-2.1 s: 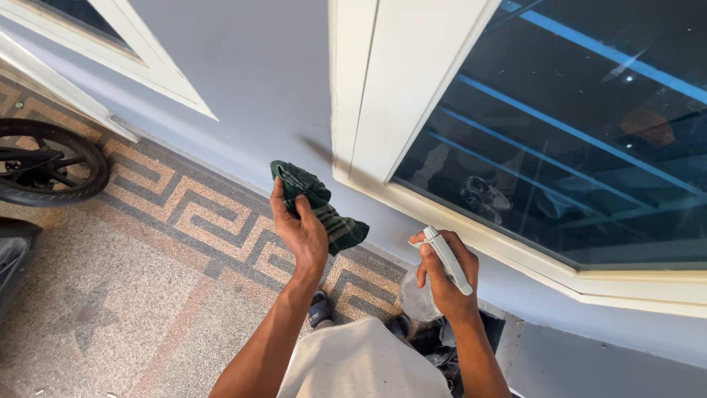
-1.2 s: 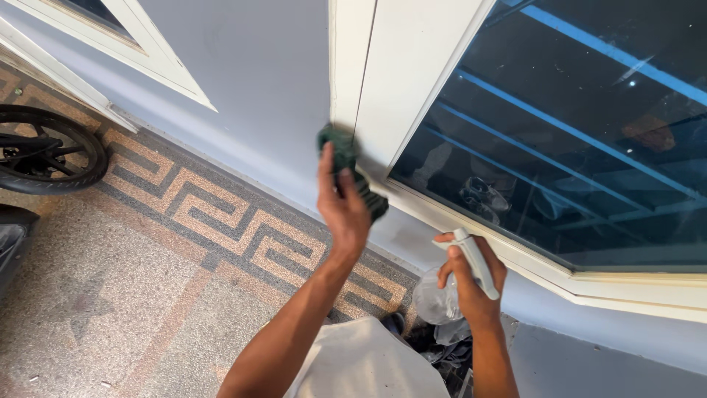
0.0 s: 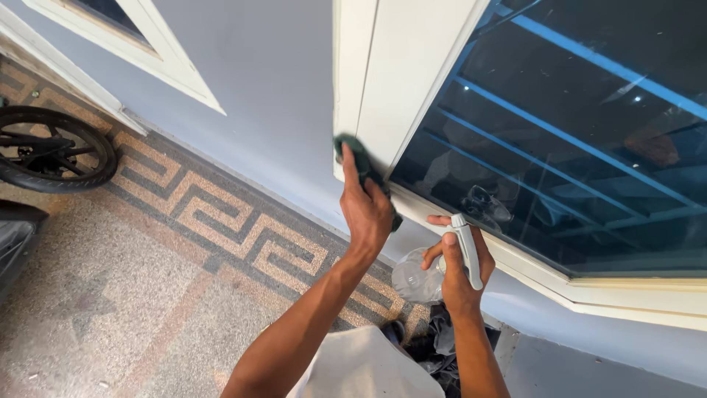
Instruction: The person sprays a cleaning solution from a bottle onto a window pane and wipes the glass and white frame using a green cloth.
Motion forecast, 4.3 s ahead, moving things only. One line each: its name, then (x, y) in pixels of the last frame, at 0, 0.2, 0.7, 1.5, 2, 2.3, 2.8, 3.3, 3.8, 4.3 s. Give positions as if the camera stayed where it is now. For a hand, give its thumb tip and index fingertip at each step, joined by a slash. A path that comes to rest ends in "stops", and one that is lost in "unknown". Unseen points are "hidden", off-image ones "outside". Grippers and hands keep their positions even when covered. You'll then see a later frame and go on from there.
green plaid cloth: (368, 177) (371, 180) (375, 202) (362, 211) (373, 205) (402, 222) (404, 214) (404, 214) (386, 200) (396, 194)
clear spray bottle with white trigger: (440, 264) (439, 265) (439, 266) (444, 267) (446, 260) (444, 260) (449, 262) (452, 268) (455, 268) (458, 268)
left hand: (367, 186)/(340, 150) (370, 185)/(343, 151) (367, 201)/(346, 167) (351, 200)/(342, 177) (360, 197)/(337, 176) (391, 206)/(390, 195) (396, 209)/(375, 182) (389, 204)/(357, 169) (378, 194)/(340, 162) (388, 188)/(349, 157)
right hand: (449, 234)/(439, 221) (449, 234)/(440, 222) (449, 233)/(440, 222) (457, 235)/(448, 221) (457, 228)/(446, 217) (452, 226)/(443, 216) (459, 229)/(449, 221) (465, 237)/(454, 225) (469, 237)/(458, 226) (473, 239)/(464, 226)

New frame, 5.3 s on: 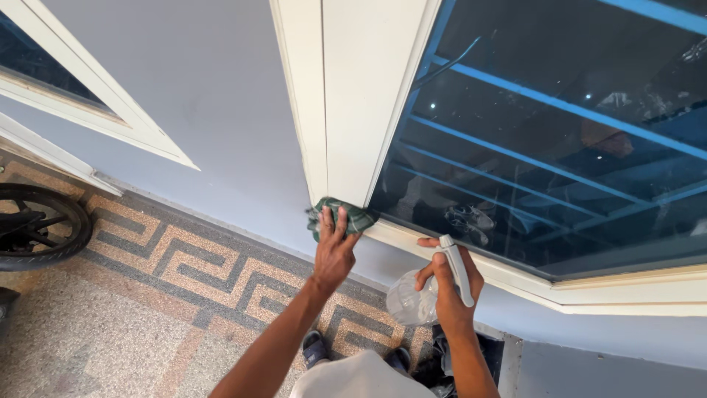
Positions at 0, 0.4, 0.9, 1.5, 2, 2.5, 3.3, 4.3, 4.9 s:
green plaid cloth: (341, 218) (345, 140) (346, 203) (353, 194) (401, 68) (389, 137) (371, 160) (364, 106) (365, 180)
left hand: (345, 230)/(364, 217) (375, 177)/(387, 176) (379, 218)/(388, 212) (391, 215)/(388, 195) (469, 73)/(493, 42) (426, 156)/(434, 154) (408, 175)/(417, 169) (427, 121)/(415, 111) (400, 197)/(389, 175)
right hand: (440, 254)/(431, 243) (439, 253)/(431, 241) (444, 251)/(437, 239) (454, 258)/(444, 249) (444, 255)/(439, 245) (439, 257)/(431, 249) (440, 255)/(430, 247) stops

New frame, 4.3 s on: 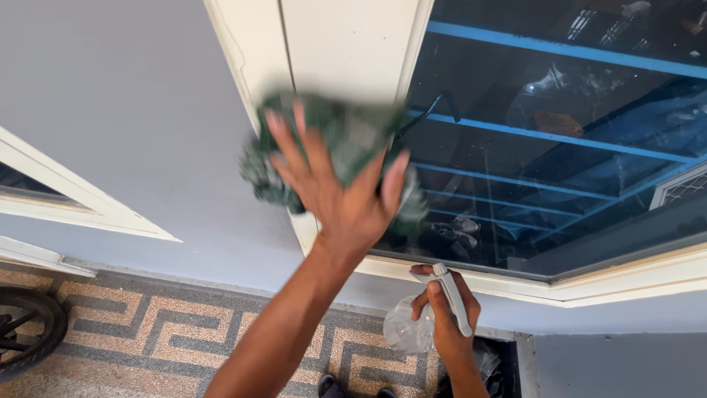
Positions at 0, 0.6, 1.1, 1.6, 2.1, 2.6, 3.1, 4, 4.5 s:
green plaid cloth: (335, 157) (348, 219) (352, 254) (372, 256) (404, 256) (487, 269) (500, 267) (352, 255) (380, 276)
clear spray bottle with white trigger: (428, 313) (429, 311) (442, 329) (441, 325) (459, 331) (533, 345) (552, 352) (473, 342) (477, 345)
left hand: (400, 162)/(386, 152) (385, 228)/(370, 210) (373, 267)/(375, 263) (384, 274)/(384, 273) (419, 274)/(425, 272) (504, 286)/(521, 283) (516, 286)/(522, 283) (362, 245)/(325, 238) (382, 262)/(346, 260)
right hand: (434, 280)/(425, 273) (433, 278)/(423, 273) (445, 299)/(437, 290) (445, 291)/(435, 282) (466, 299)/(456, 288) (553, 316)/(540, 301) (580, 321)/(562, 309) (480, 307)/(467, 294) (485, 306)/(470, 296)

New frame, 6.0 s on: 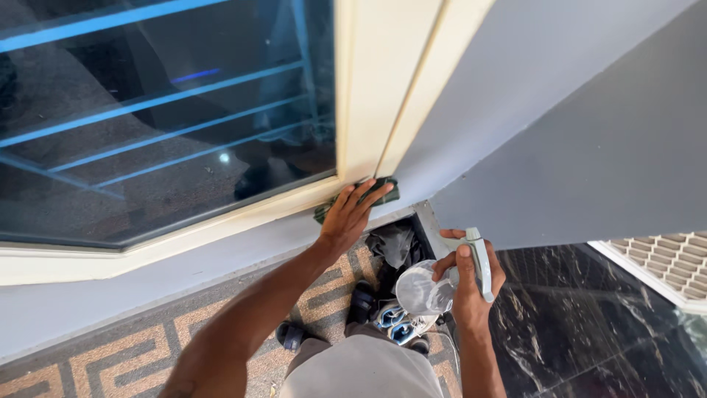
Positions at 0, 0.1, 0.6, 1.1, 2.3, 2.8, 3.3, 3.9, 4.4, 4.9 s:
green plaid cloth: (358, 199) (358, 196) (352, 199) (430, 112) (314, 284) (264, 298) (223, 322) (200, 302) (212, 277) outside
clear spray bottle with white trigger: (446, 279) (448, 278) (430, 280) (421, 282) (341, 308) (255, 355) (166, 397) (98, 340) (143, 357) (115, 388)
left hand: (362, 211)/(360, 207) (360, 213)/(359, 210) (354, 211)/(358, 207) (419, 140)/(406, 150) (372, 342)/(345, 284) (265, 349)/(257, 327) (194, 366)/(172, 358) (145, 324)/(131, 326) (170, 329)/(175, 316) outside/(147, 370)
right hand: (463, 245)/(454, 235) (465, 246)/(458, 235) (440, 248)/(431, 240) (433, 249)/(426, 239) (342, 268)/(323, 244) (274, 310)/(269, 278) (215, 303)/(236, 310) (225, 274)/(225, 268) (238, 257)/(239, 252) (209, 378)/(165, 343)

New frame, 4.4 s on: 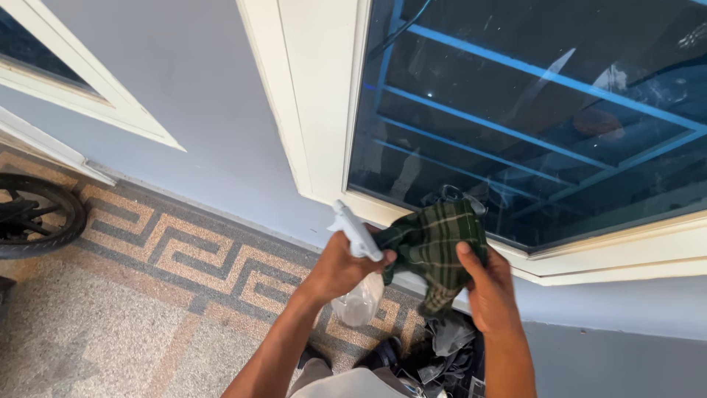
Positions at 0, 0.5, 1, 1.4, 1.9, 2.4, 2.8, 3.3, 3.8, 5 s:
green plaid cloth: (435, 249) (366, 316) (404, 280) (401, 288) (411, 283) (404, 322) (383, 338) (388, 269) (371, 242) (236, 231)
clear spray bottle with white trigger: (357, 265) (368, 275) (305, 261) (302, 278) (314, 279) (320, 302) (318, 310) (347, 283) (351, 274) (171, 286)
left hand: (395, 263)/(387, 254) (375, 303)/(393, 281) (345, 272)/(342, 263) (338, 278)/(339, 256) (345, 285)/(360, 241) (353, 319)/(354, 296) (338, 321)/(340, 312) (373, 280)/(369, 272) (365, 285)/(380, 253) (172, 259)/(162, 230)
right hand: (465, 250)/(455, 245) (397, 317)/(389, 269) (446, 298)/(424, 287) (445, 253)/(433, 259) (456, 290)/(456, 244) (425, 319)/(434, 314) (406, 354)/(417, 348) (391, 273)/(381, 277) (380, 239)/(373, 245) (235, 234)/(245, 207)

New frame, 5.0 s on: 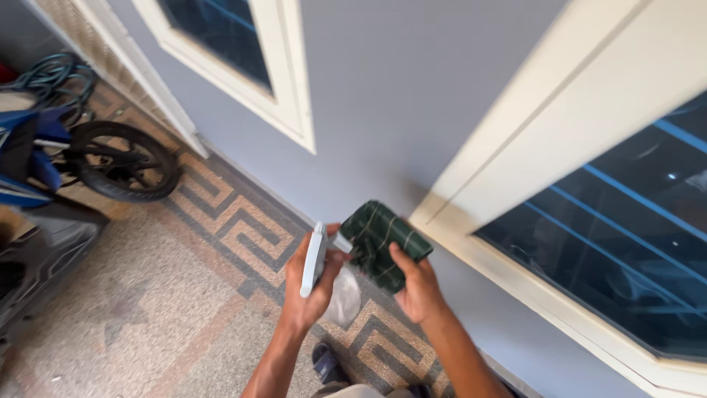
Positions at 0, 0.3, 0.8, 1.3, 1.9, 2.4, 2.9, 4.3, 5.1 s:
green plaid cloth: (384, 243) (353, 221) (324, 195) (347, 157) (345, 179) (327, 164) (315, 140) (359, 156) (361, 103)
clear spray bottle with white trigger: (328, 276) (281, 263) (251, 230) (258, 175) (263, 165) (243, 145) (210, 115) (221, 121) (249, 120)
left hand: (336, 253)/(332, 224) (289, 245)/(293, 216) (265, 203)/(269, 188) (276, 150)/(281, 142) (283, 144)/(292, 141) (262, 130)/(273, 125) (227, 109)/(237, 96) (242, 120)/(250, 107) (269, 116)/(277, 103)
right hand: (391, 247)/(391, 223) (362, 220)/(354, 211) (325, 200)/(317, 189) (340, 164)/(347, 149) (340, 186)/(346, 179) (331, 182)/(345, 162) (310, 140)/(331, 147) (355, 158)/(373, 160) (346, 107)/(349, 78)

